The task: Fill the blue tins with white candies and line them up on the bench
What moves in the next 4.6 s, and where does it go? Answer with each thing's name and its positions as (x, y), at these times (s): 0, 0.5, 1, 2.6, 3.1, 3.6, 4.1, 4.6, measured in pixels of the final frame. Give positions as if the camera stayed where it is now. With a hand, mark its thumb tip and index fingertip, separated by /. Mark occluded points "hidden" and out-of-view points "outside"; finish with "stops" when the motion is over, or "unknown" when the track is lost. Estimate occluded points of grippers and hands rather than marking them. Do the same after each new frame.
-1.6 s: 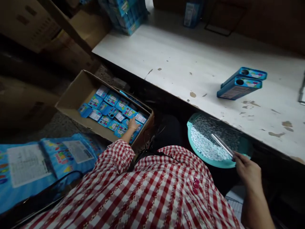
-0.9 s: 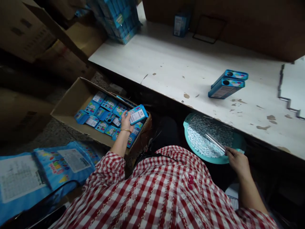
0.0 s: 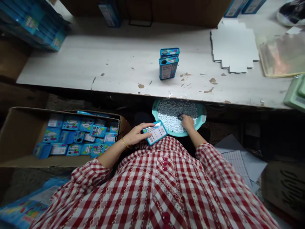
long metal scoop: (181, 116) (176, 116) (183, 116) (181, 114) (186, 111) (176, 112) (184, 111) (180, 110)
blue candy tin: (155, 132) (161, 121) (158, 125) (170, 111) (166, 111) (160, 108) (165, 108) (172, 111)
left hand: (152, 134)/(155, 126) (160, 125)/(160, 115) (155, 126)/(160, 120) (169, 116)/(169, 104) (170, 116)/(163, 102) (161, 113)/(159, 104) (165, 112)/(164, 105) (168, 115)/(172, 108)
right hand: (185, 120)/(182, 118) (178, 117)/(175, 115) (194, 119)/(190, 117) (188, 113)/(188, 114) (202, 115)/(195, 114) (179, 115)/(176, 113) (194, 115)/(190, 114) (188, 109)/(186, 110)

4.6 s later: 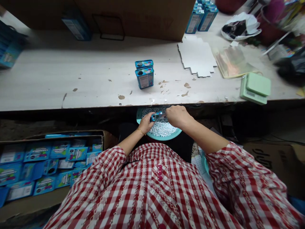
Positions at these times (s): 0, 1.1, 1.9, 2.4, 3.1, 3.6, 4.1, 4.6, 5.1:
long metal scoop: (163, 115) (164, 115) (165, 123) (161, 118) (165, 116) (161, 121) (162, 116) (166, 113) (174, 111)
blue candy tin: (156, 117) (149, 116) (148, 117) (143, 115) (152, 117) (144, 117) (152, 115) (150, 118) (155, 118)
left hand: (154, 121)/(156, 114) (150, 119)/(149, 113) (148, 120)/(147, 113) (144, 118)/(141, 112) (149, 122)/(151, 113) (144, 120)/(141, 113) (150, 120)/(150, 113) (150, 121)/(148, 114) (148, 123)/(153, 114)
right hand: (170, 114)/(168, 115) (175, 117)/(171, 116) (173, 122)/(172, 122) (170, 119)/(167, 119) (177, 116)/(175, 119) (164, 121)/(162, 121) (174, 116)/(168, 115) (179, 114)/(174, 112) (186, 113)/(181, 110)

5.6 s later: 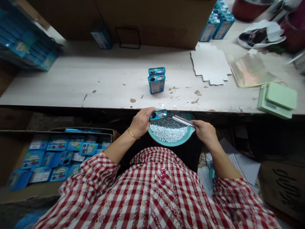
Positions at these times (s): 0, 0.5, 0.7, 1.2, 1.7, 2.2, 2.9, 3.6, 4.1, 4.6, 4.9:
long metal scoop: (183, 122) (183, 124) (181, 124) (182, 127) (178, 133) (175, 129) (168, 126) (177, 128) (169, 126) (168, 123) (172, 122)
blue candy tin: (158, 115) (162, 110) (160, 108) (158, 94) (163, 75) (161, 73) stops
blue candy tin: hidden hidden hidden hidden hidden hidden (100, 168) (148, 144) (147, 145) (148, 122) (160, 121)
blue candy tin: (157, 84) (157, 84) (157, 84) (157, 84) (165, 64) (162, 62) stops
blue candy tin: (157, 71) (157, 71) (157, 71) (157, 71) (165, 58) (163, 56) stops
left hand: (148, 119)/(156, 110) (153, 115)/(159, 105) (154, 113)/(156, 103) (157, 99)/(154, 76) (161, 80)/(165, 59) (89, 129)/(81, 127) (102, 165)/(95, 160) (146, 135)/(147, 132) (147, 150)/(147, 142) (150, 127)/(147, 120) (159, 125)/(160, 117)
right hand: (194, 124)/(190, 122) (194, 128)/(189, 126) (192, 128)/(187, 126) (193, 131)/(188, 128) (188, 136)/(183, 134) (182, 132)/(181, 130) (175, 129)/(176, 126) (185, 130)/(182, 129) (174, 128)/(171, 128) (177, 125)/(173, 123) (183, 122)/(178, 121)

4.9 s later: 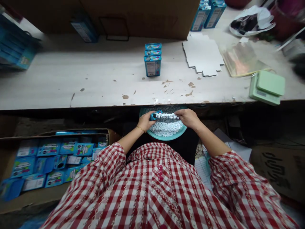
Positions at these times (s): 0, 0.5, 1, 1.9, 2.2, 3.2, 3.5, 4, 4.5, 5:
long metal scoop: (168, 116) (166, 114) (166, 118) (168, 116) (173, 115) (167, 116) (166, 116) (171, 121) (166, 119) (168, 117)
right hand: (178, 115)/(174, 115) (175, 113)/(174, 115) (166, 121)/(162, 121) (174, 115)/(173, 117) (185, 115)/(181, 116) (179, 117)/(174, 117) (175, 115)/(173, 117) (179, 121)/(176, 121) (172, 120)/(170, 120) (179, 118)/(174, 119)

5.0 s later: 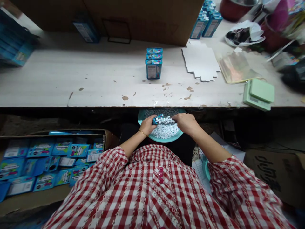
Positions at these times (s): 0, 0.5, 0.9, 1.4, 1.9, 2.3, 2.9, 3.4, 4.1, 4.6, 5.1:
long metal scoop: (167, 120) (177, 117) (179, 122) (172, 126) (168, 127) (168, 127) (175, 123) (163, 121) (166, 120) (165, 119) (165, 123)
blue candy tin: (158, 120) (156, 121) (157, 82) (153, 76) stops
blue candy tin: hidden hidden hidden hidden (97, 153) (93, 132) (134, 132) (139, 140) (154, 122) (153, 121) (158, 123)
left hand: (155, 125)/(158, 117) (151, 128)/(157, 119) (157, 87)/(154, 78) (92, 120)/(87, 119) (101, 154)/(100, 151) (93, 135)/(91, 131) (134, 133)/(134, 130) (140, 145)/(132, 136) (156, 126)/(155, 116) (157, 126)/(154, 119) (160, 119)/(156, 118)
right hand: (178, 120)/(173, 121) (188, 120)/(183, 119) (189, 126)/(184, 125) (179, 129)/(177, 128) (174, 129)/(174, 128) (174, 128)/(173, 127) (183, 124)/(180, 124) (164, 123)/(162, 123) (177, 121)/(172, 121) (176, 119)/(174, 121) (167, 124)/(165, 124)

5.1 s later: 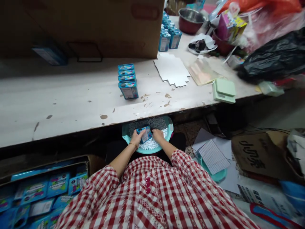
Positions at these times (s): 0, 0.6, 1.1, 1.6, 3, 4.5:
blue candy tin: (144, 134) (139, 130) (141, 129) (140, 134) (140, 133) (140, 132)
left hand: (145, 129)/(141, 129) (142, 132)/(139, 126) (142, 133)/(140, 127) (140, 131)/(137, 129) (140, 131)/(137, 130) (141, 136)/(140, 129)
right hand: (154, 132)/(152, 132) (162, 126)/(158, 125) (160, 125)/(160, 127) (153, 132)/(151, 131) (153, 133)/(150, 133) (153, 131)/(153, 132)

